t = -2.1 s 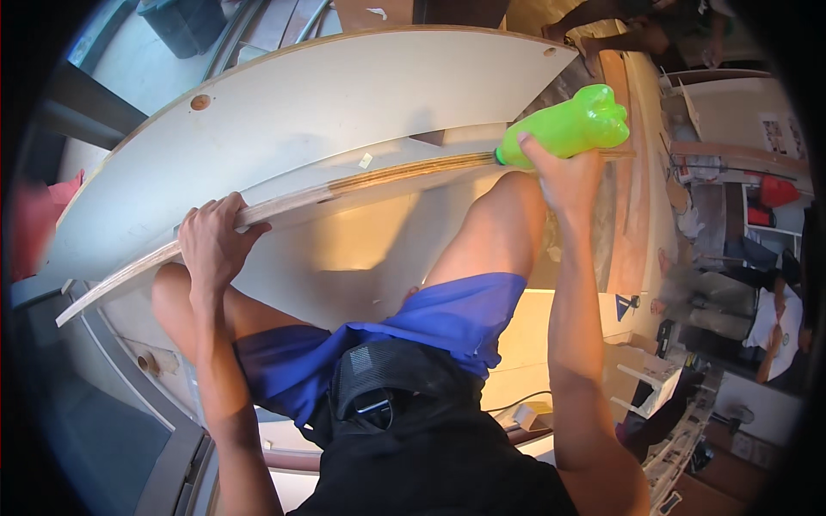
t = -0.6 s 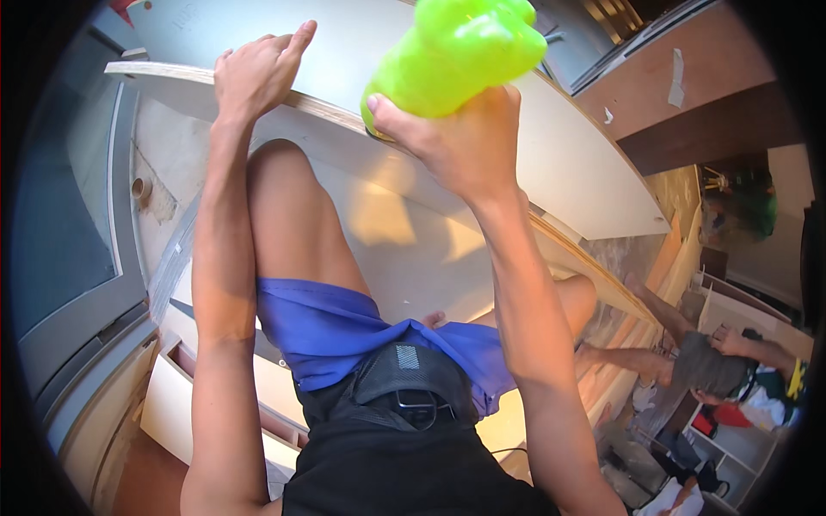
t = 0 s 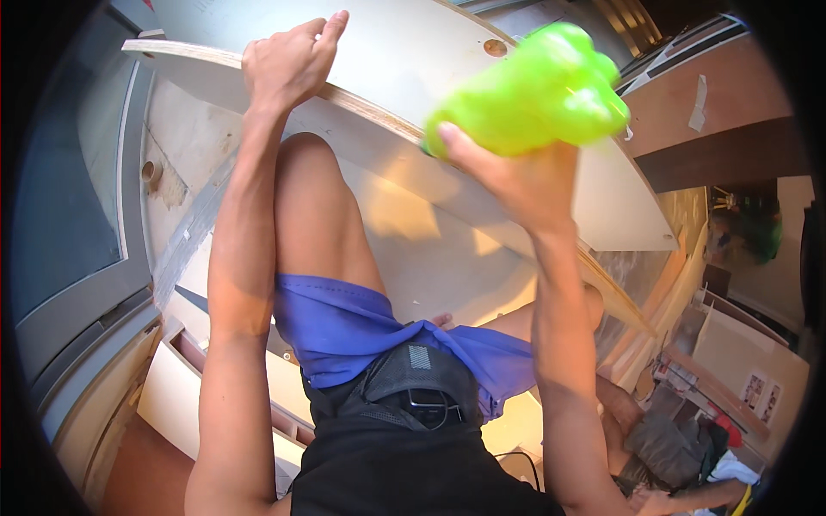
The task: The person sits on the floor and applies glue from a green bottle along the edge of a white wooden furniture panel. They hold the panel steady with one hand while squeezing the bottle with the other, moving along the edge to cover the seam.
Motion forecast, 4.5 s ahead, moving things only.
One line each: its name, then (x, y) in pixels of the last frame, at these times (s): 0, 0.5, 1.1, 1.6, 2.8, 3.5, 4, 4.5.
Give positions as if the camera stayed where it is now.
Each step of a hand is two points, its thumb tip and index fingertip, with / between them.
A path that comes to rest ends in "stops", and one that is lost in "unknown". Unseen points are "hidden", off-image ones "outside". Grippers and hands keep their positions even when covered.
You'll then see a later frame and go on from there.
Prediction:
green plastic glue bottle: (529, 97) (482, 67) (509, 88) (510, 101) (558, 139) (595, 177) (566, 159) (614, 205)
long white plywood panel: (419, 181) (416, 173) (406, 174) (415, 186) (424, 201) (432, 195) (427, 210) (436, 207)
left hand: (343, 19)/(323, 35) (344, 21)/(321, 36) (340, 32)/(311, 35) (336, 27)/(308, 30) (329, 28)/(303, 33) (327, 27)/(300, 32) (323, 28)/(297, 34) (322, 28)/(293, 34)
right hand: (450, 131)/(471, 103) (414, 113)/(430, 84) (458, 121)/(463, 64) (489, 151)/(498, 88) (518, 185)/(529, 152) (549, 201)/(559, 172) (532, 207)/(546, 176) (573, 230)/(583, 206)

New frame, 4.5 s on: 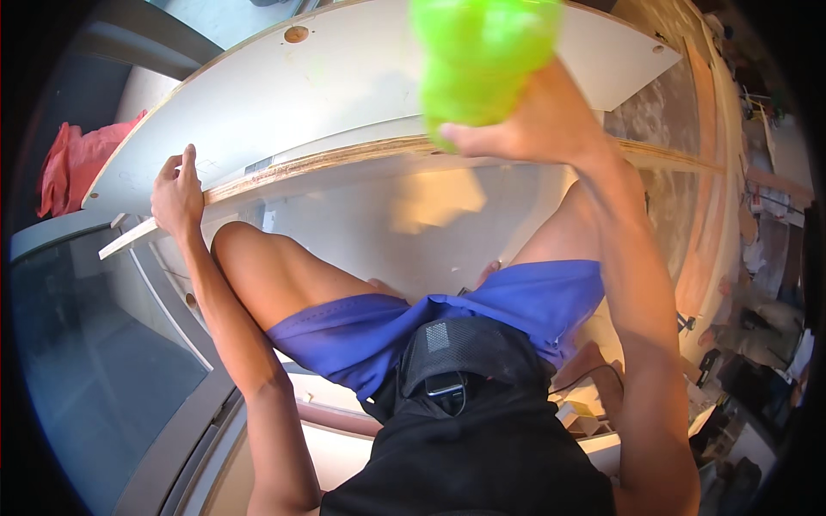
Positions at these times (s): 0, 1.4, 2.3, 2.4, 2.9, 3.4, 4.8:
green plastic glue bottle: (480, 62) (523, 71) (125, 176) (121, 180) (133, 162) (115, 186) (124, 197)
long white plywood panel: (400, 181) (392, 176) (309, 171) (306, 168) (321, 166) (324, 163) (331, 168)
left hand: (191, 145)/(186, 158) (191, 148)/(186, 158) (129, 214)/(103, 247) (126, 215)/(106, 247) stops
right hand: (447, 133)/(448, 95) (473, 137)/(470, 89) (142, 221)/(138, 202) (137, 223)/(135, 203) (157, 206)/(144, 185) (138, 215)/(136, 199) (145, 221)/(138, 194)

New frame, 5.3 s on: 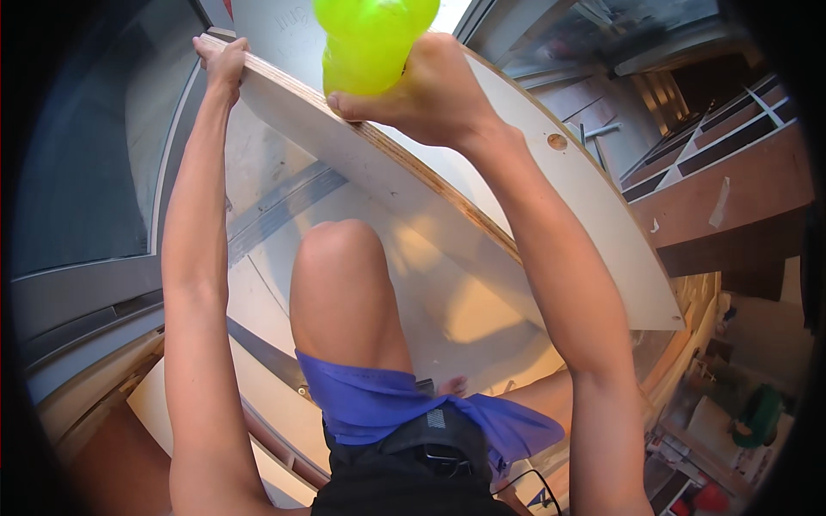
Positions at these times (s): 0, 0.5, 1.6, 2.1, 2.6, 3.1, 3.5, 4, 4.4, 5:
green plastic glue bottle: (370, 36) (530, 136) (541, 161) (555, 162) (542, 152) (679, 284) (696, 353) (695, 401) (703, 437) (621, 500)
long white plywood panel: (426, 213) (435, 230) (431, 239) (437, 237) (439, 239) (437, 240) (417, 242) (421, 244) (461, 269) (530, 302)
left hand: (249, 46)/(194, 46) (245, 47)/(191, 45) (245, 47)/(194, 45) (243, 46)/(193, 46) (245, 46)/(194, 44) (239, 44)/(190, 42) (218, 40)/(195, 31) (215, 38)/(212, 18) (234, 69)/(252, 51) (262, 101)/(282, 77)
right hand: (348, 105)/(360, 82) (479, 184)/(487, 150) (494, 210)/(502, 181) (501, 205)/(510, 176) (496, 217)/(503, 177) (669, 285)/(677, 248) (709, 366)/(707, 334) (707, 421)/(709, 393) (710, 467)/(717, 436) outside/(644, 480)

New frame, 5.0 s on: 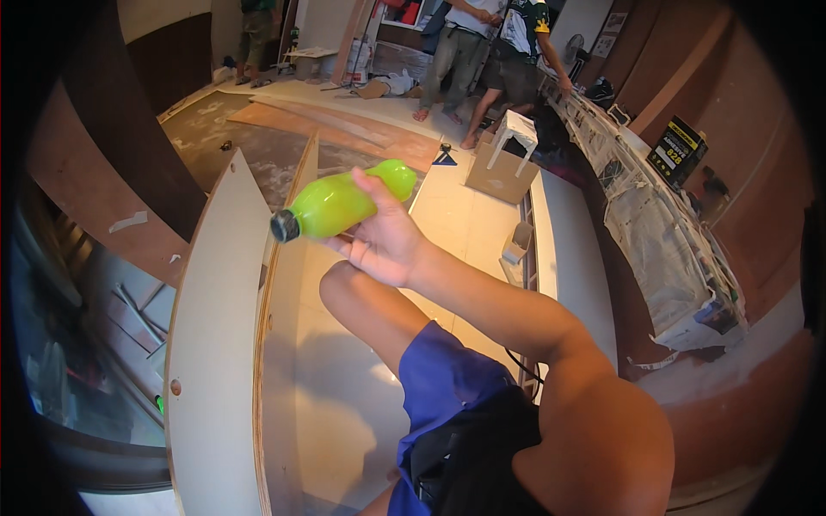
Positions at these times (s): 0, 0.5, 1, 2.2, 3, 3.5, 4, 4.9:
green plastic glue bottle: (343, 201) (391, 118) (299, 306) (236, 372) (236, 370) (224, 443) (217, 464) outside
long white plywood panel: (277, 322) (285, 388) (285, 450) (294, 462) (289, 446) (286, 471) (279, 472) (282, 497)
right hand: (362, 164)/(321, 185) (453, 94)/(365, 118) (293, 310)/(279, 294) (250, 414)/(238, 393) (248, 409)/(238, 392) (250, 479)/(237, 470) (251, 500)/(235, 492) outside

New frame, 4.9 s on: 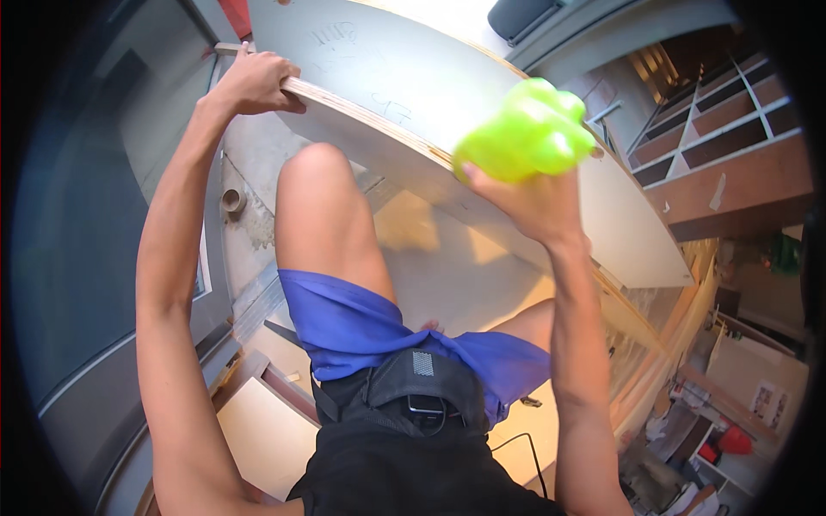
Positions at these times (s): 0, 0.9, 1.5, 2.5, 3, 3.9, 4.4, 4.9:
green plastic glue bottle: (525, 134) (496, 91) (463, 84) (508, 121) (548, 144) (393, 47) (407, 48) (353, 29)
long white plywood panel: (458, 200) (454, 198) (451, 200) (456, 206) (460, 205) (445, 192) (443, 190) (431, 187)
left hand: (298, 102)/(289, 90) (296, 100)/(286, 81) (292, 105)/(282, 87) (294, 104)/(285, 86) (295, 104)/(284, 87) (297, 103)/(281, 80) (294, 100)/(283, 80) (252, 48)/(279, 63)
right hand: (468, 161)/(487, 131) (450, 124)/(453, 98) (425, 125)/(429, 95) (473, 163)/(468, 128) (505, 176)/(504, 143) (373, 93)/(373, 68) (387, 92)/(384, 63) (335, 78)/(330, 51)

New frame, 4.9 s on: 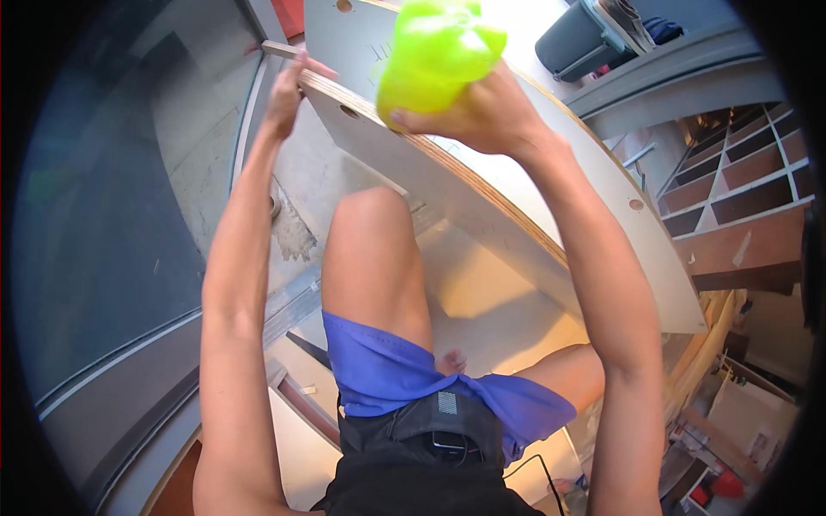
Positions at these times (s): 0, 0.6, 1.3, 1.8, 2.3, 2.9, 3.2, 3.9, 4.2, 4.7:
green plastic glue bottle: (435, 62) (462, 67) (418, 45) (494, 87) (381, 34) (387, 36) (361, 18) (410, 43) (332, 13) (310, 14)
long white plywood panel: (478, 226) (487, 221) (491, 217) (501, 231) (478, 217) (482, 217) (472, 214) (482, 216) (464, 201) (469, 206)
left hand: (308, 55)/(334, 75) (297, 59)/(328, 78) (297, 59)/(329, 73) (298, 60)/(328, 75) (289, 67)/(317, 77) (305, 73)/(317, 74) (316, 73)/(321, 71) (313, 75)/(325, 77) (308, 68)/(327, 78) (312, 71)/(329, 70)
right hand: (410, 112)/(408, 81) (424, 117)/(422, 85) (404, 97)/(401, 73) (457, 141)/(448, 101) (375, 90)/(372, 65) (373, 84)/(365, 62) (348, 70)/(351, 50) (390, 92)/(388, 66) (320, 60)/(327, 38) (289, 46)/(290, 26)

